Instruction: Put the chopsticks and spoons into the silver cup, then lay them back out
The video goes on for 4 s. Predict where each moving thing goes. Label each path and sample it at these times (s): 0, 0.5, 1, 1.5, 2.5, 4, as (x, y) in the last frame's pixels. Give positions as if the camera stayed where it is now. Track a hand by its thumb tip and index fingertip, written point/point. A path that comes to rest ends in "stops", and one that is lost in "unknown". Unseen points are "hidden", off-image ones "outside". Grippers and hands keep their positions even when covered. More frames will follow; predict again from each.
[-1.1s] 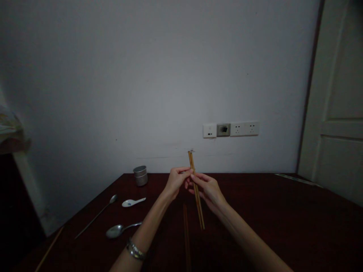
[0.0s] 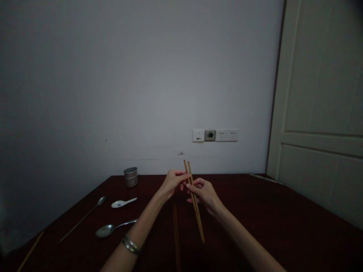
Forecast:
light wooden chopstick: (193, 201) (196, 204) (196, 208) (194, 211) (197, 214) (189, 253)
light wooden chopstick: (196, 201) (200, 204) (198, 208) (196, 211) (200, 214) (192, 253)
left hand: (191, 175)/(190, 179) (192, 177)/(192, 182) (194, 179)/(192, 185) (194, 181)/(191, 187) (196, 184)/(194, 188) (182, 195)/(182, 197)
right hand: (187, 185)/(193, 186) (192, 184)/(190, 187) (192, 187)/(189, 190) (193, 194)/(193, 191) (195, 198)/(193, 197) (189, 230)/(190, 224)

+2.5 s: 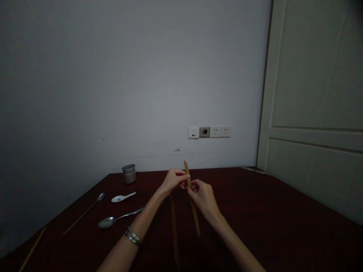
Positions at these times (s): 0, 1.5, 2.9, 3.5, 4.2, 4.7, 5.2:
light wooden chopstick: (191, 199) (187, 235) (184, 232) stops
light wooden chopstick: (193, 199) (189, 234) (186, 232) stops
light wooden chopstick: (31, 253) (31, 253) (31, 253) outside outside (76, 218) (155, 202)
light wooden chopstick: hidden outside outside (108, 266) (112, 259) (125, 235) (162, 207)
left hand: (191, 176)/(189, 180) (178, 187)/(179, 189) (117, 175)/(120, 173) (50, 238)/(40, 245) (42, 250)/(26, 260) (98, 197)/(99, 201) (159, 183)/(159, 186)
right hand: (190, 188)/(188, 187) (186, 218)/(186, 212) (165, 208)/(164, 208) (124, 242)/(114, 244) (119, 251)/(117, 254) (135, 225)/(133, 227) (170, 199)/(162, 196)

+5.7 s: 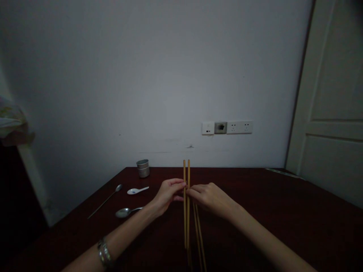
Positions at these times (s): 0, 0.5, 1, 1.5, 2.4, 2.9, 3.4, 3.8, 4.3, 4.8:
light wooden chopstick: (185, 203) (189, 203) (198, 200) (208, 198) (211, 194) (212, 196) (211, 200) (210, 202) (207, 204) (206, 207)
light wooden chopstick: (188, 204) (195, 201) (204, 195) (210, 198) (213, 195) (214, 197) (212, 199) (212, 201) (210, 203) (209, 205)
left hand: (185, 184)/(186, 184) (192, 185)/(192, 183) (199, 181)/(198, 177) (210, 180)/(206, 179) (214, 181)/(212, 179) (215, 183)/(214, 180) (210, 178)/(210, 175) (210, 179)/(209, 176) (206, 180)/(205, 179) (205, 182)/(204, 183)
right hand: (192, 198)/(187, 194) (195, 195)/(189, 191) (203, 187)/(203, 180) (209, 189)/(208, 186) (212, 188)/(209, 184) (213, 188)/(210, 184) (211, 189)/(208, 185) (210, 190)/(208, 186) (207, 192)/(208, 192) (206, 197)/(206, 195)

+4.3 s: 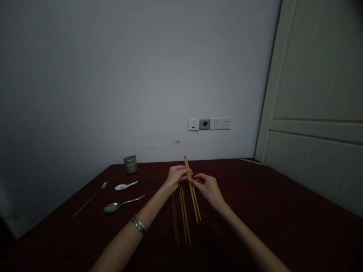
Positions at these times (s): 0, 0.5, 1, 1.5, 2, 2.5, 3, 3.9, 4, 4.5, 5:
light wooden chopstick: (191, 190) (190, 193) (194, 211) (194, 210) (193, 211) (192, 212) stops
light wooden chopstick: (193, 189) (193, 192) (196, 209) (196, 210) (195, 210) (194, 211) stops
left hand: (191, 170)/(190, 169) (189, 172)/(189, 173) (175, 188)/(170, 190) (176, 193)/(172, 194) (175, 193)/(172, 195) (179, 192)/(176, 195) (179, 191)/(175, 194) (179, 194)/(176, 196) (180, 194)/(177, 196) (180, 193)/(177, 195) (179, 191)/(175, 195)
right hand: (191, 180)/(192, 180) (190, 185)/(190, 183) (194, 203)/(193, 197) (193, 202)/(194, 198) (192, 200)/(193, 198) (189, 201)/(191, 200) (188, 200)/(189, 201) (184, 199)/(183, 195) (184, 199)/(183, 195) (182, 198)/(182, 194) (186, 190)/(187, 192)

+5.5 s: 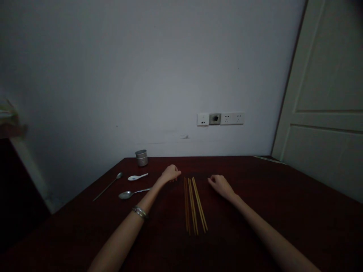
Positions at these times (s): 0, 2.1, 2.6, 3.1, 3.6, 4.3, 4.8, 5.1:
long thin metal spoon: (108, 186) hidden (184, 150) (194, 155) (194, 154) (204, 170) (201, 171) (202, 174)
right hand: (209, 179)/(211, 184) (209, 184)/(210, 188) (193, 163)/(191, 159) (192, 166)/(191, 165) (202, 158)/(202, 163) (202, 153)/(204, 149) (201, 157)/(203, 158) (200, 159)/(202, 161)

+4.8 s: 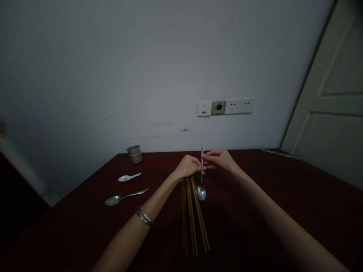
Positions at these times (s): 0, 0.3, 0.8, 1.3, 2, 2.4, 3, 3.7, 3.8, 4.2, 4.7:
long thin metal spoon: (202, 173) (203, 175) (205, 191) (204, 200) stops
left hand: (208, 168)/(205, 172) (208, 171)/(205, 174) (183, 162)/(182, 166) (179, 166)/(178, 169) (177, 166)/(176, 171) (176, 167)/(176, 171) (174, 160)/(176, 160) (124, 195)/(125, 195) (124, 196)/(127, 196) (127, 199)/(130, 198) (128, 198)/(129, 200)
right hand: (202, 156)/(204, 157) (201, 159)/(203, 161) (199, 173)/(202, 175) (196, 182)/(200, 185) (195, 186)/(201, 189) (195, 189)/(201, 190) (208, 172)/(211, 175) (216, 174)/(218, 175) stops

